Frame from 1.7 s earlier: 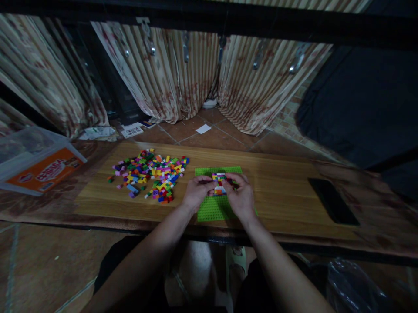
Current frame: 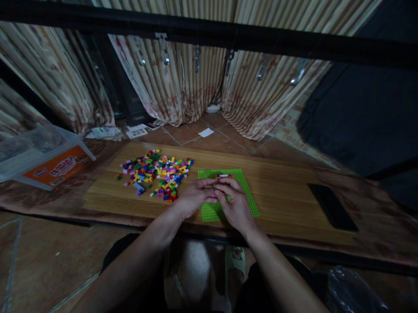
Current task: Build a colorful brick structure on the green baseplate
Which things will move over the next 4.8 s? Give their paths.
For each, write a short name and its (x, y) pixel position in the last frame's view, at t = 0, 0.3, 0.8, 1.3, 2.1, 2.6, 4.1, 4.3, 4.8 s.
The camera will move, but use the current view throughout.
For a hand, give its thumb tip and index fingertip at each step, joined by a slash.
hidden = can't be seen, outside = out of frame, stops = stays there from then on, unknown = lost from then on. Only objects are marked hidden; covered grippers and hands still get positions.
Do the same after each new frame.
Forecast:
multicolored brick structure: (224, 178) (224, 178) (224, 178) (224, 178) (224, 178) (224, 178) (233, 183) stops
left hand: (219, 192)/(220, 184) (218, 191)/(218, 186) (216, 191)/(215, 194) (217, 192)/(215, 196) (216, 192)/(215, 197) (217, 188)/(216, 194) (224, 191)/(225, 191) stops
right hand: (218, 192)/(211, 188) (225, 193)/(222, 191) (230, 193)/(228, 190) (225, 192)/(226, 191) (230, 187)/(231, 182) (228, 188)/(229, 183) (238, 181)/(234, 181) stops

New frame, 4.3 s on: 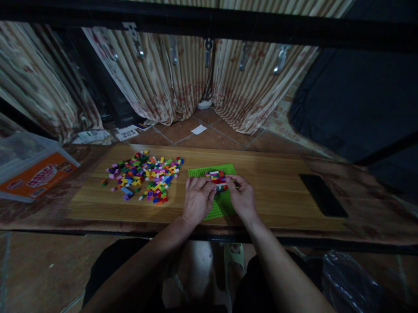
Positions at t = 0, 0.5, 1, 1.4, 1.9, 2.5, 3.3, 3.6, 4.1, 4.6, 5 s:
left hand: (216, 190)/(217, 189) (213, 188)/(214, 186) (216, 190)/(218, 190) (215, 189)/(216, 184) (216, 189)/(216, 189) (214, 192)/(217, 191) (203, 196)/(207, 176) (202, 196)/(209, 174) (154, 189)/(164, 185) (159, 199)/(169, 192) (167, 197)/(173, 195)
right hand: (228, 178)/(224, 178) (227, 178)/(224, 178) (227, 179)/(223, 178) (227, 179)/(223, 178) (225, 180)/(222, 178) (225, 182)/(221, 180) (225, 181)/(221, 178) (222, 182)/(224, 180) (213, 193)/(218, 174) (217, 191)/(217, 174) (218, 191)/(217, 174)

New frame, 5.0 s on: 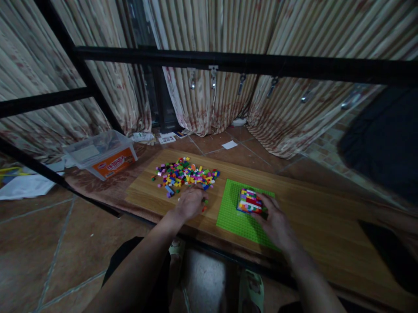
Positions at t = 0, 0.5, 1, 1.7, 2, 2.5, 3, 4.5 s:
small lime green brick: hidden (235, 202) (254, 206) (272, 203) (269, 203) hidden hidden (261, 203)
left hand: (203, 203)/(207, 203) (233, 205)/(238, 198) (249, 209)/(251, 204) (239, 205)/(244, 205) (241, 205)/(248, 206) (242, 207)/(248, 206) (244, 205)/(245, 207) (209, 199)/(212, 201)
right hand: (253, 211)/(255, 194) (250, 209)/(248, 198) (259, 205)/(257, 206) (276, 199)/(274, 199) (272, 200)/(271, 199) (270, 200)/(269, 200) (270, 201)/(269, 200) (262, 205)/(262, 202)

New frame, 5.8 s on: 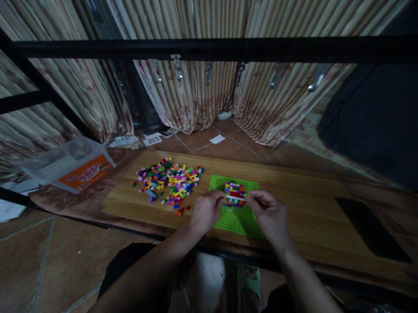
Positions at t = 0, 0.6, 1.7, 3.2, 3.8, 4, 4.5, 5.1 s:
small lime green brick: (246, 196) (247, 195) (240, 183) (203, 197) hidden hidden hidden hidden
left hand: (223, 199)/(227, 199) (222, 202)/(226, 203) (227, 200)/(229, 176) unknown
right hand: (247, 197)/(247, 195) (248, 198)/(248, 196) (241, 185)/(241, 183) (208, 200)/(203, 198) (184, 194)/(184, 193) (169, 177)/(169, 176) (168, 179)/(161, 179) (153, 180)/(151, 174)

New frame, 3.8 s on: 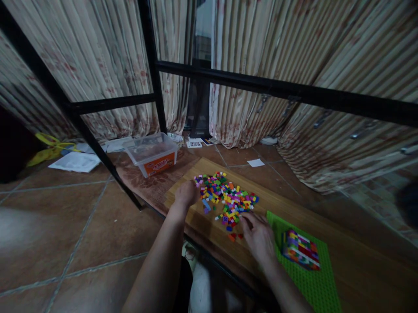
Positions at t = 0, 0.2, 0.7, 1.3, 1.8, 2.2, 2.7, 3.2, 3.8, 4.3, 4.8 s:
small orange brick: hidden hidden hidden hidden (231, 184) (243, 192) (265, 205) (297, 225) (315, 231) (327, 235) (322, 233)
left hand: (201, 183)/(197, 189) (198, 185)/(194, 187) (200, 183)/(198, 181) (202, 185)/(203, 188) (203, 187)/(204, 186) (209, 186)/(212, 185) (224, 183)/(225, 187) (301, 224)/(293, 226) (318, 230)/(308, 232) (327, 235)/(320, 234) (327, 234)/(315, 228)
right hand: (242, 218)/(239, 215) (230, 193)/(228, 192) (223, 193)/(215, 190) (210, 188)/(208, 181) (222, 194)/(216, 187) (224, 198)/(219, 192) (229, 195)/(225, 184) (294, 231)/(297, 220) (316, 236)/(312, 231) (323, 240)/(322, 231) (320, 237)/(317, 229)

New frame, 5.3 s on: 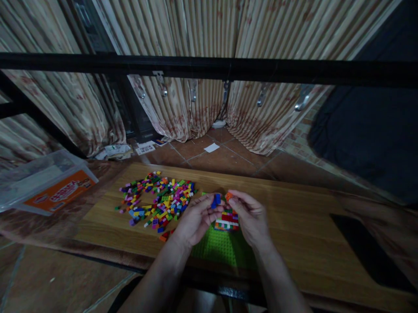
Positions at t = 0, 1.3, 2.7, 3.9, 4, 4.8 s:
small orange brick: (229, 197) hidden hidden (202, 214) (204, 215) hidden
small blue brick: (216, 201) hidden hidden (205, 206) (206, 206) (207, 217)
left hand: (216, 198)/(219, 197) (215, 203)/(217, 203) (217, 202)/(220, 204) (202, 186)/(214, 198) (203, 188)/(215, 198) (217, 207)/(218, 203)
right hand: (229, 201)/(230, 192) (226, 203)/(218, 197) (223, 203)/(215, 196) (227, 198)/(221, 193) (220, 202)/(213, 196) (215, 210)/(211, 209)

